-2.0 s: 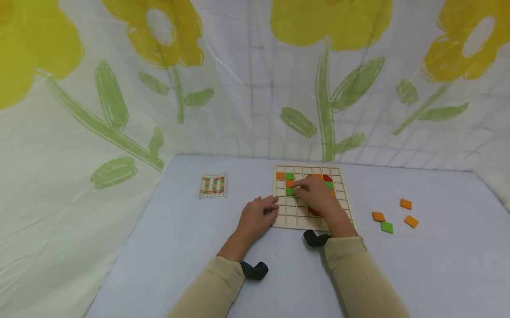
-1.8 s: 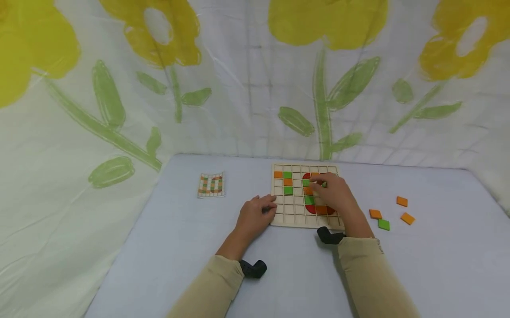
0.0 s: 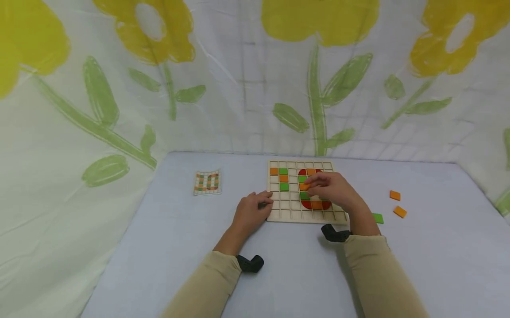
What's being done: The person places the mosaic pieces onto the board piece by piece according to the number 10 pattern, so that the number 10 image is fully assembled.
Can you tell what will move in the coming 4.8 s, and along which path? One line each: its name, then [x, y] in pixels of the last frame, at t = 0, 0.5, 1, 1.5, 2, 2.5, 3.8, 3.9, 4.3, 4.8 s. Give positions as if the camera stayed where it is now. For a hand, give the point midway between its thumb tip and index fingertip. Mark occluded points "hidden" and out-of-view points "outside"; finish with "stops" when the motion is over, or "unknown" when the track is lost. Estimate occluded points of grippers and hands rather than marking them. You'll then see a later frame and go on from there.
orange square tile: [304, 186] [287, 190] [284, 195] stops
orange square tile: [395, 195] [395, 195] [395, 195] [395, 195] [382, 195] [369, 194] [350, 191] [351, 189] [352, 192] [353, 195]
right hand: [303, 188] [283, 190] [280, 196] [319, 178] [382, 187] [364, 193] [345, 188] [344, 188] [347, 191] [374, 211]

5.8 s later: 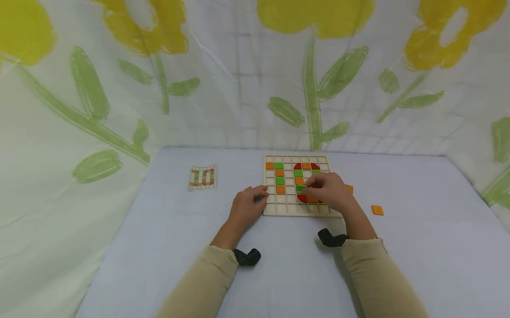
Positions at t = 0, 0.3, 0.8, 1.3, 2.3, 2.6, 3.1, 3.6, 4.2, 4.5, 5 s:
orange square tile: [350, 189] [350, 189] [350, 189] [350, 189] [350, 189] [350, 189] [349, 188] [345, 187] [305, 191] [295, 196] [293, 199]
green square tile: [301, 188] [283, 194] [281, 198] stops
right hand: [301, 189] [281, 192] [278, 196] [279, 197] [293, 187] [336, 179] [346, 189] [341, 188] [301, 192] [291, 198] [288, 200]

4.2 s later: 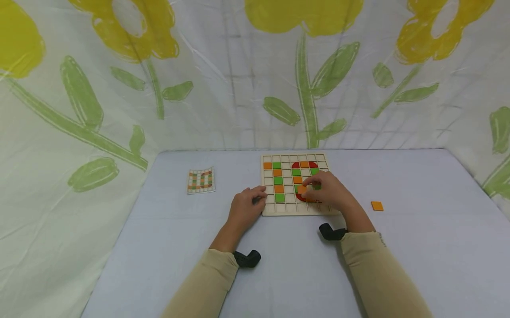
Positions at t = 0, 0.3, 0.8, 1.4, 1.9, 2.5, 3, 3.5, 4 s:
orange square tile: [303, 190] [293, 195] [291, 199] [290, 199] [290, 199] [290, 199] [290, 199] [290, 199] hidden
orange square tile: [377, 206] [377, 206] [377, 206] [377, 206] [377, 206] [377, 206] [334, 195] [290, 195] [270, 201]
right hand: [299, 191] [290, 197] [287, 199] [305, 192] [364, 201] [375, 208] [334, 197] [287, 197] [268, 202]

